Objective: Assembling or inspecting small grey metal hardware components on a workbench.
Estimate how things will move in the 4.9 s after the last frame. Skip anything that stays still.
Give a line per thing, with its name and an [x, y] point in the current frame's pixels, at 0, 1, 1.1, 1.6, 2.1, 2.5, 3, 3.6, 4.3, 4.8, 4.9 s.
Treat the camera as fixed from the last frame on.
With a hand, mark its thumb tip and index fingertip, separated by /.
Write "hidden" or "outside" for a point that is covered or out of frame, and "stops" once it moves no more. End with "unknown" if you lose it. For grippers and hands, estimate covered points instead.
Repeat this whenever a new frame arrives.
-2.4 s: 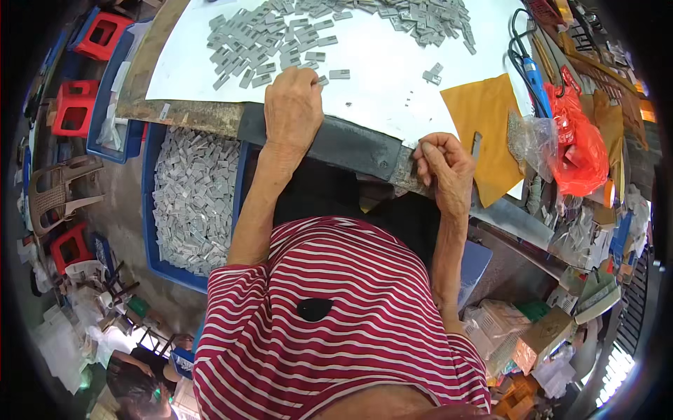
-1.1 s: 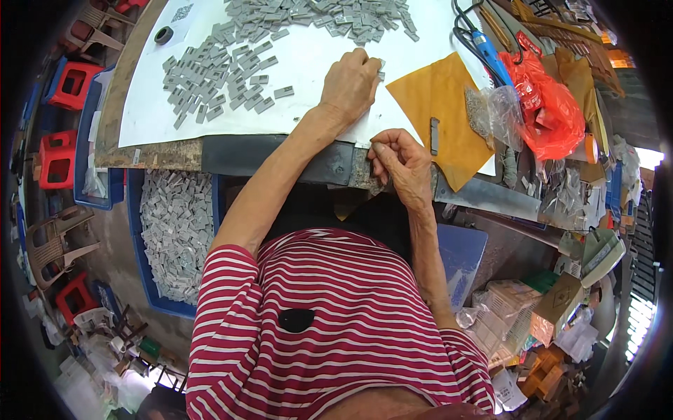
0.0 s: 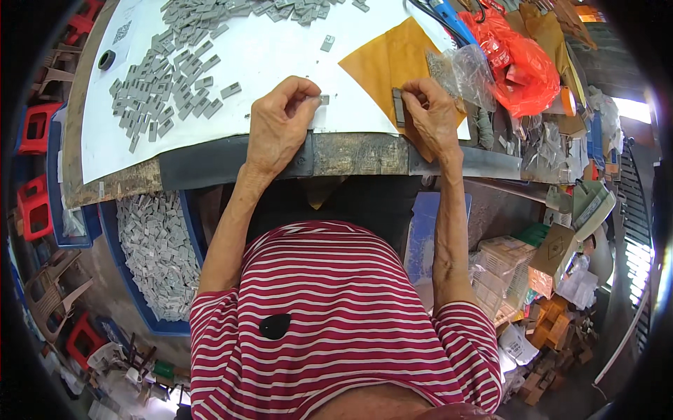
grey rectangular plate: [321, 100] [323, 105] [326, 105] [324, 106] [328, 112] [330, 117] [334, 123] [350, 141] [263, 89] [230, 71] [227, 70]
tiny metal clip: hidden [409, 87] [408, 87] [348, 105] [337, 111] [338, 116] [339, 122] [356, 140] hidden hidden hidden
left hand: [315, 102]/[316, 97] [318, 108]/[319, 100] [319, 107]/[321, 100] [317, 104]/[321, 98] [320, 106]/[325, 98] [322, 109]/[330, 101] [327, 115]/[333, 108] [349, 146]/[353, 128] [266, 98]/[261, 85] [229, 73]/[224, 68] [228, 76]/[221, 72]
right hand: [407, 93]/[408, 90] [414, 91]/[413, 93] [414, 90]/[411, 93] [357, 104]/[353, 105] [343, 113]/[342, 111] [344, 116]/[347, 115] [344, 124]/[346, 118] [361, 139]/[359, 135] [325, 101]/[317, 99] [347, 116]/[338, 115] [348, 118]/[340, 117]

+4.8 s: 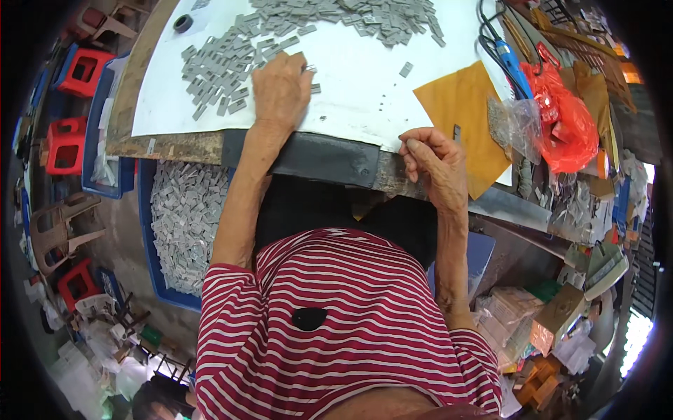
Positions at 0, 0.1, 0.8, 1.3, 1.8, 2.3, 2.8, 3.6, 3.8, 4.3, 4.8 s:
grey rectangular plate: [406, 69] [406, 69] [406, 69] [406, 69] [406, 65] [410, 69] [400, 91] [398, 137] [397, 139] [397, 148] [397, 153]
tiny metal clip: hidden hidden hidden hidden hidden [463, 126] [462, 129] [403, 143] [406, 146] [406, 150] [400, 152]
left hand: [307, 72]/[303, 66] [305, 74]/[299, 69] [296, 73]/[295, 65] [346, 81]/[352, 75] [402, 67]/[401, 58] [405, 68]/[407, 58] [400, 93]/[401, 82] [398, 128]/[404, 121] [393, 133]/[405, 129] [389, 140]/[400, 132] [393, 145]/[404, 137]
right hand: [412, 141]/[404, 138] [413, 143]/[405, 140] [468, 133]/[468, 129] [459, 131]/[460, 129] [457, 134]/[462, 132] [466, 126]/[463, 132] [471, 128]/[466, 130] [408, 144]/[408, 142] [410, 148]/[411, 144] [413, 154]/[412, 148] [403, 154]/[406, 149]

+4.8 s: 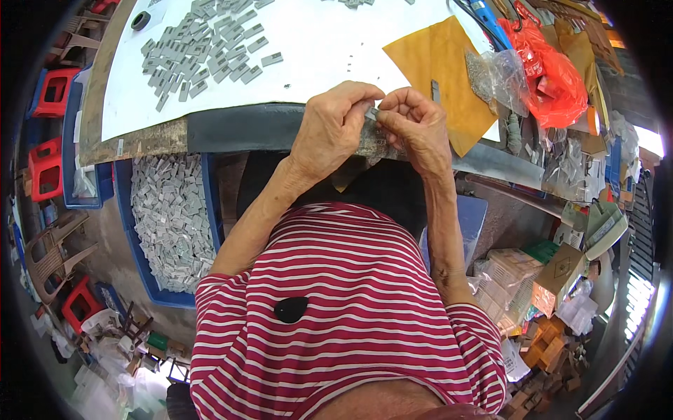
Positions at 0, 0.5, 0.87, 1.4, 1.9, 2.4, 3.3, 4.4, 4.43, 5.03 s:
grey rectangular plate: [372, 113] [371, 110] [372, 109] [368, 99] [293, 15] [286, 15] [272, 15] stops
bunch of grey plates: hidden hidden hidden hidden hidden outside outside [357, 45] [356, 45] [370, 48]
tiny metal clip: [375, 112] [374, 109] [376, 108] [371, 98] hidden hidden hidden hidden hidden hidden
left hand: [367, 105]/[378, 96] [365, 104]/[376, 96] [367, 114]/[375, 98] [360, 105]/[364, 91] [293, 17]/[286, 12] [283, 12]/[281, 4] [361, 11]/outside [352, 41]/[348, 18] [352, 42]/[347, 18] [369, 59]/[369, 30]
right hand: [379, 115]/[382, 109] [380, 111]/[381, 109] [383, 108]/[385, 109] [380, 96]/[378, 97] [390, 100]/[382, 100] [392, 109]/[386, 108] [416, 121]/[409, 119] [440, 82]/[441, 80] stops

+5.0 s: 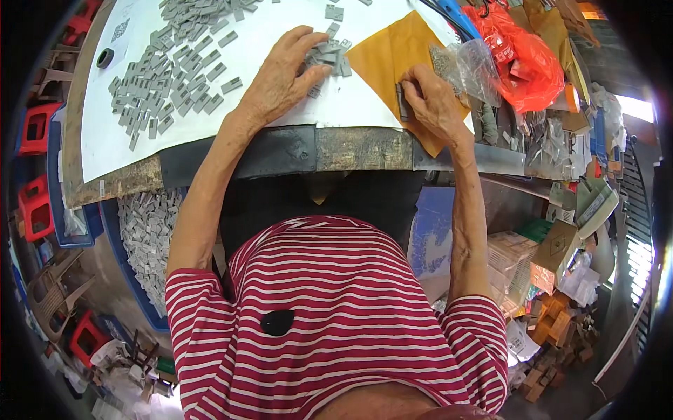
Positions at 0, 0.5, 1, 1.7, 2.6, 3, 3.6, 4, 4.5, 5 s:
grey rectangular plate: hidden hidden hidden [283, 78] [290, 69] [286, 77] [295, 86] [309, 111] [320, 133] [332, 125]
tiny metal clip: hidden hidden [408, 85] [413, 82] [361, 143] [354, 138] [335, 118] [341, 123] [331, 129] [338, 140]
left hand: [328, 71]/[325, 40] [306, 77]/[306, 48] [300, 88]/[301, 60] [287, 84]/[292, 57] [295, 79]/[291, 59] [292, 82]/[287, 73] [299, 93]/[297, 84] [311, 118]/[307, 102] [313, 140]/[317, 122] [328, 132]/[336, 112]
right hand: [408, 82]/[409, 79] [409, 83]/[413, 81] [414, 86]/[415, 87] [419, 82]/[414, 77] [367, 146]/[363, 138] [360, 139]/[354, 132] [343, 120]/[337, 114] [346, 126]/[341, 118] [340, 131]/[333, 123] [344, 147]/[339, 140]

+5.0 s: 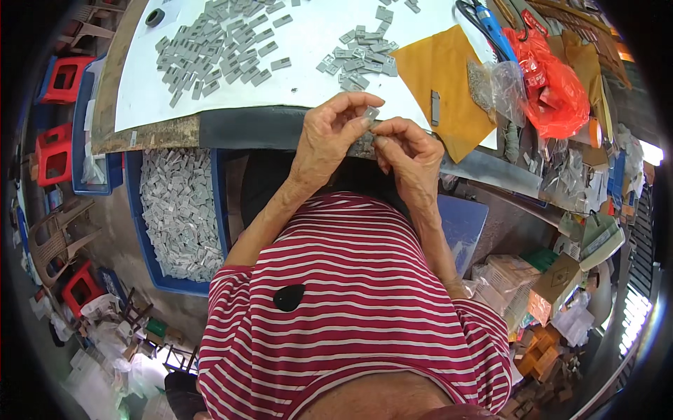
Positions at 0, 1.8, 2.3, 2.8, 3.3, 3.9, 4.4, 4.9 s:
grey rectangular plate: [370, 115] [363, 134] [366, 131] [369, 138] [354, 131] [231, 90] [225, 94] [230, 89]
tiny metal clip: [373, 130] [369, 132] [372, 131] [373, 137] [358, 130] hidden hidden hidden
left hand: [366, 121]/[376, 105] [354, 137]/[363, 124] [357, 134]/[365, 120] [361, 144]/[368, 128] [343, 137]/[346, 120] [232, 95]/[228, 87] [224, 96]/[222, 87] [348, 91]/[352, 82]
right hand: [378, 138]/[375, 131] [374, 134]/[376, 131] [380, 130]/[375, 124] [382, 136]/[378, 132] [375, 131]/[366, 125] [395, 128]/[389, 121] [425, 124]/[420, 117] [449, 121]/[446, 114]

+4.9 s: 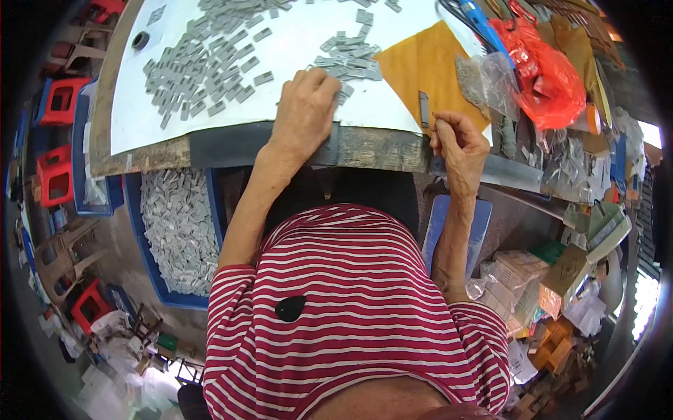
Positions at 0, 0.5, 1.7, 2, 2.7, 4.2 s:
grey rectangular plate: [340, 98] [337, 103] [341, 100] [351, 107] [354, 119] [358, 121]
tiny metal clip: hidden hidden [440, 93] [428, 97] [363, 117] [362, 119]
left hand: [333, 101]/[336, 90] [332, 108]/[334, 99] [337, 106]/[335, 98] [345, 111]/[347, 100] [344, 119]/[354, 110] [353, 130]/[351, 116]
right hand: [440, 122]/[437, 115] [435, 99]/[434, 97] [445, 95]/[443, 98] [435, 97]/[429, 98] [369, 116]/[368, 120] [371, 115]/[366, 115]

